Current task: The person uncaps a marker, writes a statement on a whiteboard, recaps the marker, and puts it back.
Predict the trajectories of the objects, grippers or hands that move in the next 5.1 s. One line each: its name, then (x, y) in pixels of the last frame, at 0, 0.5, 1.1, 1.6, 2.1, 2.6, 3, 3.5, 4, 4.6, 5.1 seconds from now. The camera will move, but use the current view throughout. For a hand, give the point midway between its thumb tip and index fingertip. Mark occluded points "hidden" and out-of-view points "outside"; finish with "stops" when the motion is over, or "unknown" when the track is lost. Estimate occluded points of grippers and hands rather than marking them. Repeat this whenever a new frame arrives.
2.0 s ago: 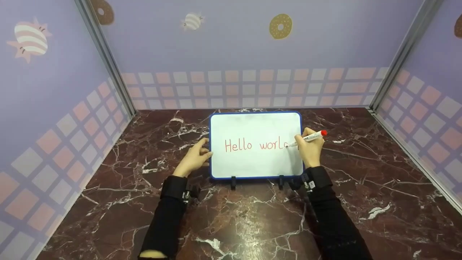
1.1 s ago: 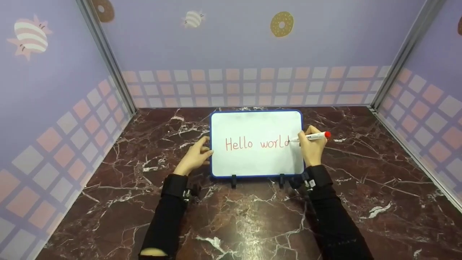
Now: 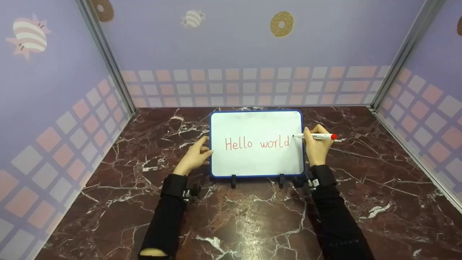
white marker with red end: (316, 136) (315, 136) (315, 136) (315, 137) (330, 135) (331, 137) (331, 137) (327, 136) (303, 137) (279, 144) (276, 146)
red marker cap: hidden hidden hidden hidden hidden hidden (191, 165) (195, 140) (233, 146) (245, 152) (247, 153)
left hand: (209, 142) (209, 142) (210, 142) (209, 142) (209, 142) (192, 157) (187, 162) (194, 139) (230, 144) (243, 150) (245, 151)
right hand: (306, 130) (307, 134) (307, 134) (307, 134) (320, 130) (320, 131) (320, 132) (316, 130) (292, 132) (270, 140) (265, 142)

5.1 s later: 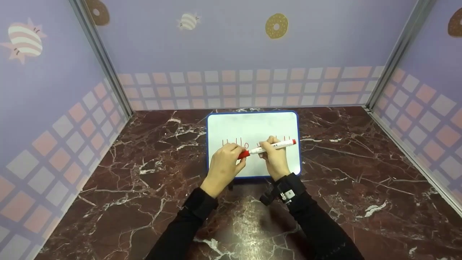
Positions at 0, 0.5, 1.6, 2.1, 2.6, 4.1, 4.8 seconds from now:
white marker with red end: (272, 147) (272, 147) (270, 146) (259, 136) (254, 138) (305, 119) (328, 134)
red marker cap: (244, 155) (246, 154) (246, 151) (235, 145) (234, 144) (288, 106) (320, 121)
left hand: (242, 152) (243, 152) (244, 148) (234, 142) (233, 141) (209, 122) (187, 128)
right hand: (261, 143) (258, 143) (256, 138) (263, 127) (251, 138) (304, 117) (327, 134)

